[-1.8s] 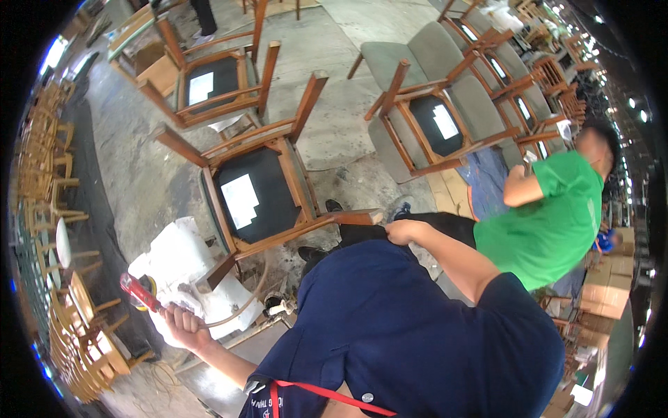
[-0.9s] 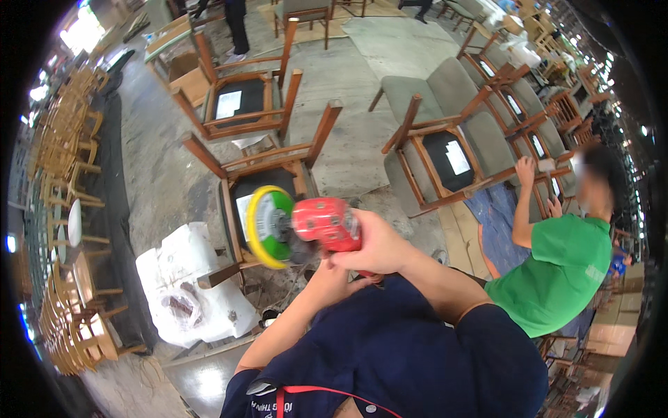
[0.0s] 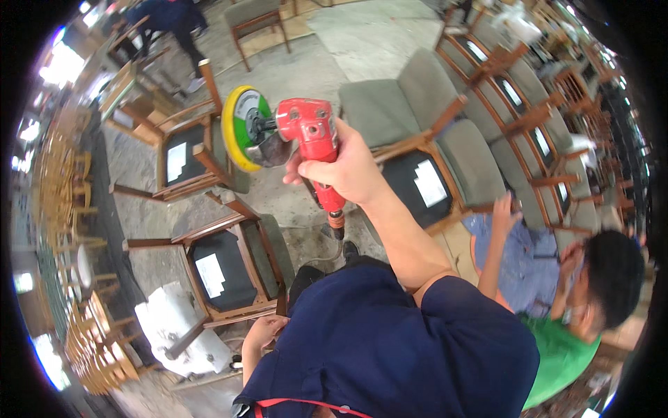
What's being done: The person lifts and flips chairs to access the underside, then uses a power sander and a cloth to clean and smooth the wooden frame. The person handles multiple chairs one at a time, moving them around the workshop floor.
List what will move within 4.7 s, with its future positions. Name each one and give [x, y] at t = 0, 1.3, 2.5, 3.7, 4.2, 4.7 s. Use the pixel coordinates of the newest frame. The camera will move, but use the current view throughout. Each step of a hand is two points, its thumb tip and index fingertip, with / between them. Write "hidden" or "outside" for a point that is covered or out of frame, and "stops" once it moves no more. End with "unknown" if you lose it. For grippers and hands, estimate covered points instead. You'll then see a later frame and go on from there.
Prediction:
red pneumatic sander with yellow pad: [297, 133] [233, 35] [226, 53] [210, 35] [202, 56] [201, 49]
left hand: [286, 318]/[289, 321] [221, 90]/[208, 94] [221, 78]/[215, 77] [224, 78]/[217, 76] stops
right hand: [300, 169]/[293, 133] [245, 35]/[239, 31] [237, 52]/[228, 47] [215, 30]/[213, 33] [209, 45]/[206, 44] [208, 40]/[206, 36]

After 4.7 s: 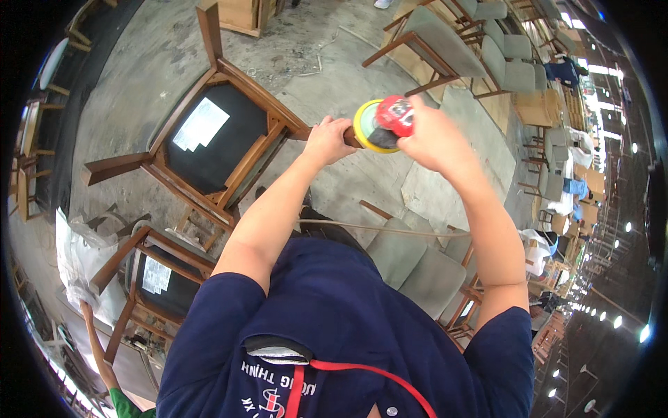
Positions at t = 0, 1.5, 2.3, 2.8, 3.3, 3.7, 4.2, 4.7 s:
red pneumatic sander with yellow pad: [388, 121] [396, 125] [394, 179] [390, 169] [407, 136] [365, 156] [384, 164] [397, 177]
left hand: [356, 150]/[354, 129] [349, 148]/[349, 130] [343, 149]/[340, 130] [343, 147]/[341, 129] [344, 146]/[342, 129] [346, 143]/[344, 129] [352, 141]/[346, 127] [358, 149]/[354, 132]
right hand: [410, 139]/[416, 114] [413, 143]/[411, 125] [401, 196]/[400, 178] [394, 188]/[394, 172] [412, 157]/[420, 136] [388, 173]/[385, 149] [406, 160]/[392, 141] [412, 181]/[413, 162]

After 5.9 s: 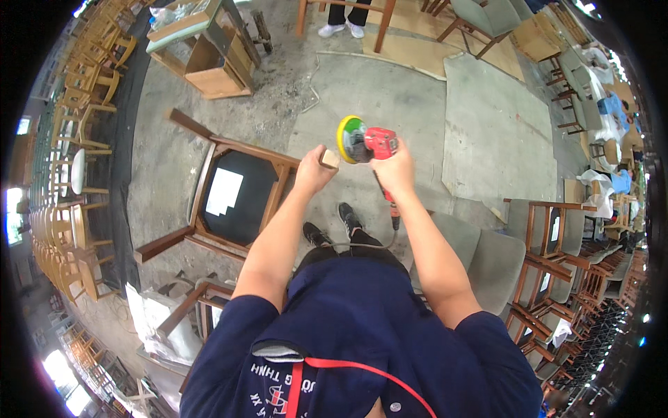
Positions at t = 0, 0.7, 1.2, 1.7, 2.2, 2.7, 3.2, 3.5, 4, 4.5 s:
red pneumatic sander with yellow pad: [371, 143] [358, 188] [362, 162] [347, 151] [215, 210] [253, 279] [320, 261] [352, 340] [310, 379] [200, 394]
left hand: [340, 166]/[331, 155] [338, 162]/[325, 155] [342, 165]/[334, 154] [339, 177]/[342, 167] [249, 257]/[245, 247] [334, 339]/[341, 335] [360, 383]/[365, 378] [286, 415]/[285, 409] outside outside
right hand: [373, 159]/[383, 143] [363, 200]/[369, 178] [379, 174]/[365, 154] [355, 182]/[351, 123] [240, 216]/[209, 191] [265, 270]/[247, 272] [334, 258]/[310, 245] [365, 340]/[346, 331] [319, 385]/[315, 376] [206, 395]/[202, 391]

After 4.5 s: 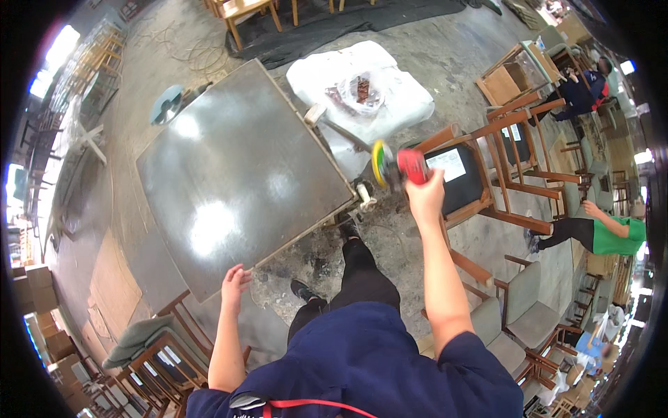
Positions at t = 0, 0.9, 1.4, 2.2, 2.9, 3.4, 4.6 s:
red pneumatic sander with yellow pad: [402, 167] [397, 80] stops
cloth-wrapped stain brush: [364, 195] [364, 195] [364, 195] [383, 215] [515, 181] [488, 129] [481, 138]
left hand: [243, 269]/[245, 264] [296, 310]/[296, 310] [283, 295]/[282, 294] [310, 275]/[307, 275] [449, 154]/[440, 129] [463, 156]/[456, 142] [460, 153]/[456, 141]
right hand: [412, 178]/[427, 168] [360, 132]/[369, 126] [361, 152]/[370, 145] [382, 212]/[388, 209] [504, 176]/[504, 173] [474, 130]/[471, 135] [465, 139]/[467, 137]

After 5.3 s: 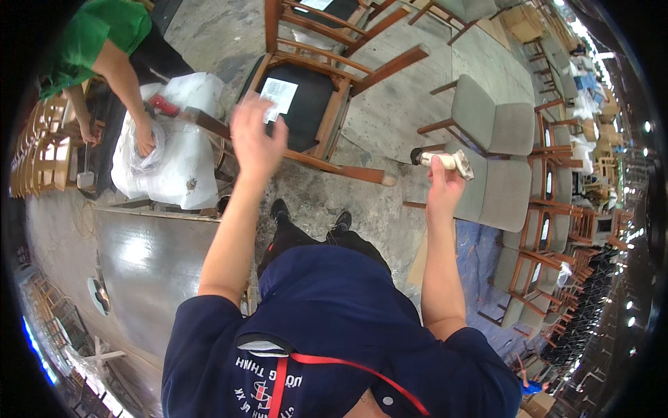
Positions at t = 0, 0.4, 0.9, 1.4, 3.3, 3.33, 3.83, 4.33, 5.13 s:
cloth-wrapped stain brush: [443, 161] [421, 164] [408, 168] [395, 176] [426, 48] [424, 40] outside outside outside
left hand: [277, 117]/[273, 103] [387, 179]/[382, 154] [382, 179]/[373, 166] [380, 180]/[372, 166] [415, 65]/[404, 54] [415, 65]/[404, 53] [313, 27]/[286, 29] outside/[264, 7] [270, 1]/[256, 5]
right hand: [431, 158]/[435, 156] [399, 168]/[403, 158] [390, 176]/[392, 164] [384, 185]/[385, 170] [425, 58]/[417, 48] [423, 50]/[416, 42] outside outside outside

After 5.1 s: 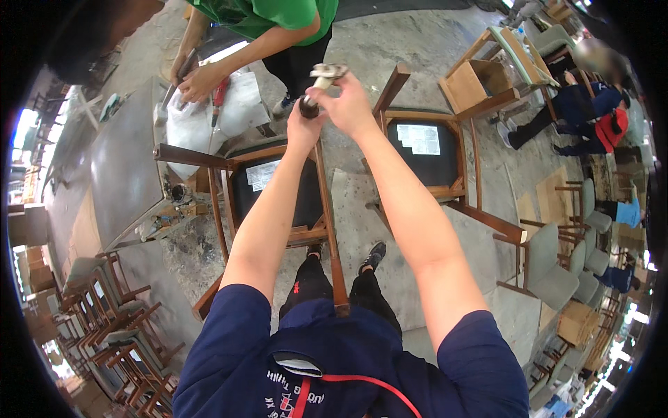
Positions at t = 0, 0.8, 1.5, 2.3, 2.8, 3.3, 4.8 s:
cloth-wrapped stain brush: [324, 82] [498, 125] [419, 49] [514, 75] [529, 84] [529, 90] [425, 245]
left hand: [327, 110]/[315, 100] [375, 79]/[367, 85] [411, 77]/[403, 73] [403, 98]/[382, 97] [508, 106]/[497, 93] [505, 105]/[497, 96] [422, 245]/[392, 231]
right hand: [313, 89]/[321, 73] [488, 124]/[489, 116] [404, 62]/[409, 48] [516, 73]/[518, 71] [520, 83]/[518, 80] [521, 90]/[521, 84] [417, 257]/[422, 233]

